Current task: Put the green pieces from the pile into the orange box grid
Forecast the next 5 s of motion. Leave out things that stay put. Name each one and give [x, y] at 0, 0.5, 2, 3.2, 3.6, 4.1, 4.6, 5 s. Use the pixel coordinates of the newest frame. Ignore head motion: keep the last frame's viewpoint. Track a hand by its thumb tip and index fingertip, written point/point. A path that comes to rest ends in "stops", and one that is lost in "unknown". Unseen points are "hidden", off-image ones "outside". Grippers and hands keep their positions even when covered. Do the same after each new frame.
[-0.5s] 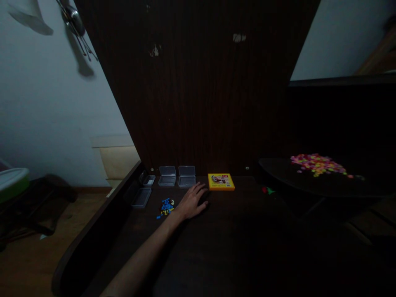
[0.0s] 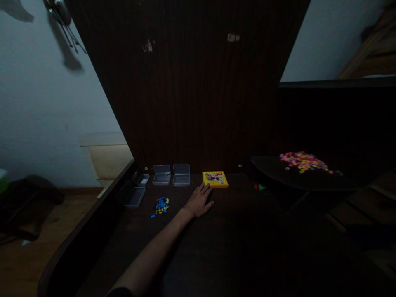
orange hinged box: [215, 179] [215, 179] [177, 196] [173, 194] [179, 189] [183, 181] [174, 184] [161, 186]
left hand: [213, 203]/[212, 189] [209, 194]/[204, 179] [173, 214]/[163, 186] [163, 220]/[157, 188] [163, 212]/[156, 186] [171, 211]/[162, 192] [173, 211]/[161, 189] [171, 207]/[159, 188]

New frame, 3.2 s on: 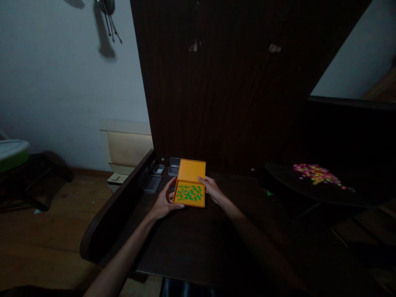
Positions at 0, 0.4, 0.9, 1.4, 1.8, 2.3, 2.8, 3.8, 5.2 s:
orange hinged box: [191, 185] [195, 181] [199, 175] [190, 176] [180, 176] [175, 177] [172, 178] [197, 171] [189, 174]
bunch of small green pieces: [190, 193] [192, 188] [193, 189] [189, 191] [183, 191] [180, 192] [177, 195] [181, 197] [181, 197]
left hand: [183, 206]/[176, 178] [182, 199]/[175, 176] [185, 201]/[177, 183] [187, 201]/[176, 180] [186, 198]/[175, 179] stops
right hand: [198, 177]/[195, 179] [201, 176]/[199, 184] [203, 174]/[201, 183] [193, 174]/[194, 182] [181, 175]/[185, 181] [174, 177]/[179, 180] [172, 178]/[177, 180] [199, 170]/[204, 181] [197, 176]/[200, 182]

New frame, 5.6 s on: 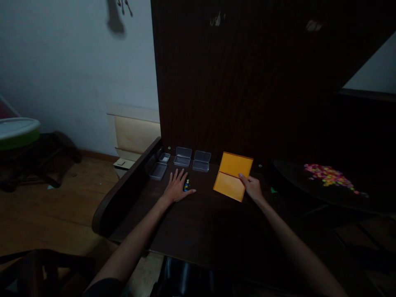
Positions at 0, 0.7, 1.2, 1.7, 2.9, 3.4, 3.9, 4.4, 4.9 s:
orange hinged box: [233, 176] [225, 171] [225, 170] stops
left hand: [195, 192]/[189, 174] [190, 184]/[192, 180] [191, 187]/[193, 184] [191, 187]/[194, 184] [188, 188]/[190, 175] [206, 206]/[211, 196] [208, 210]/[211, 196] stops
right hand: [238, 174]/[236, 179] [231, 168]/[230, 175] [230, 168]/[231, 171] [229, 165]/[231, 170] [240, 191]/[239, 191] [226, 201]/[224, 198] [217, 212]/[215, 197] stops

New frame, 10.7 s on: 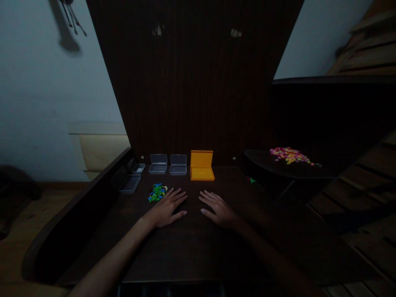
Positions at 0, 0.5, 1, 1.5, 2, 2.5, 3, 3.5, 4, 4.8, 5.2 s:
bunch of small green pieces: [157, 193] [161, 192] [162, 193] [170, 196] [183, 206] [194, 215] [191, 218] stops
pile of small blue and yellow pieces: [158, 192] [162, 192] [162, 192] [170, 196] [185, 205] [195, 212] [193, 215] [190, 214] stops
left hand: [186, 213]/[189, 197] [166, 199]/[164, 180] [169, 198]/[167, 182] [177, 199]/[178, 185] [191, 210]/[192, 194] [202, 222]/[204, 204] [193, 206]/[196, 190] [186, 199]/[192, 191] [185, 209]/[188, 193] stops

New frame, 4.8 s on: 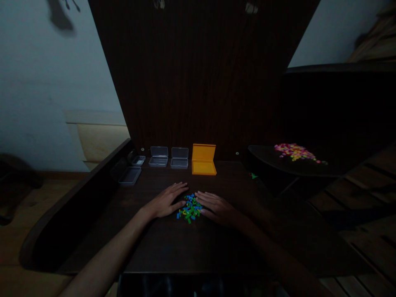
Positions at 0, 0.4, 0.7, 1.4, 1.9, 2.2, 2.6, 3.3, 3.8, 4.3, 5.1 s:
bunch of small green pieces: [191, 210] [190, 210] [190, 210] [197, 210] [197, 209] [197, 209] [198, 210] [200, 211] [200, 213] [196, 208] [197, 209]
pile of small blue and yellow pieces: [190, 207] [190, 207] [190, 207] [198, 207] [199, 207] [199, 206] [200, 207] [201, 208] [201, 212] [193, 206] [193, 206]
left hand: [186, 203]/[189, 189] [185, 202]/[190, 189] [185, 203]/[190, 190] [200, 212]/[204, 196] [204, 216]/[207, 194] [204, 217]/[207, 192] unknown
right hand: [202, 213]/[193, 200] [200, 214]/[192, 197] [201, 216]/[192, 200] [210, 194]/[202, 184] [210, 190]/[202, 184] [209, 191]/[202, 184] [202, 203]/[199, 185] [207, 200]/[201, 184] [207, 199]/[200, 185] [203, 220]/[198, 190] [205, 211]/[198, 193]

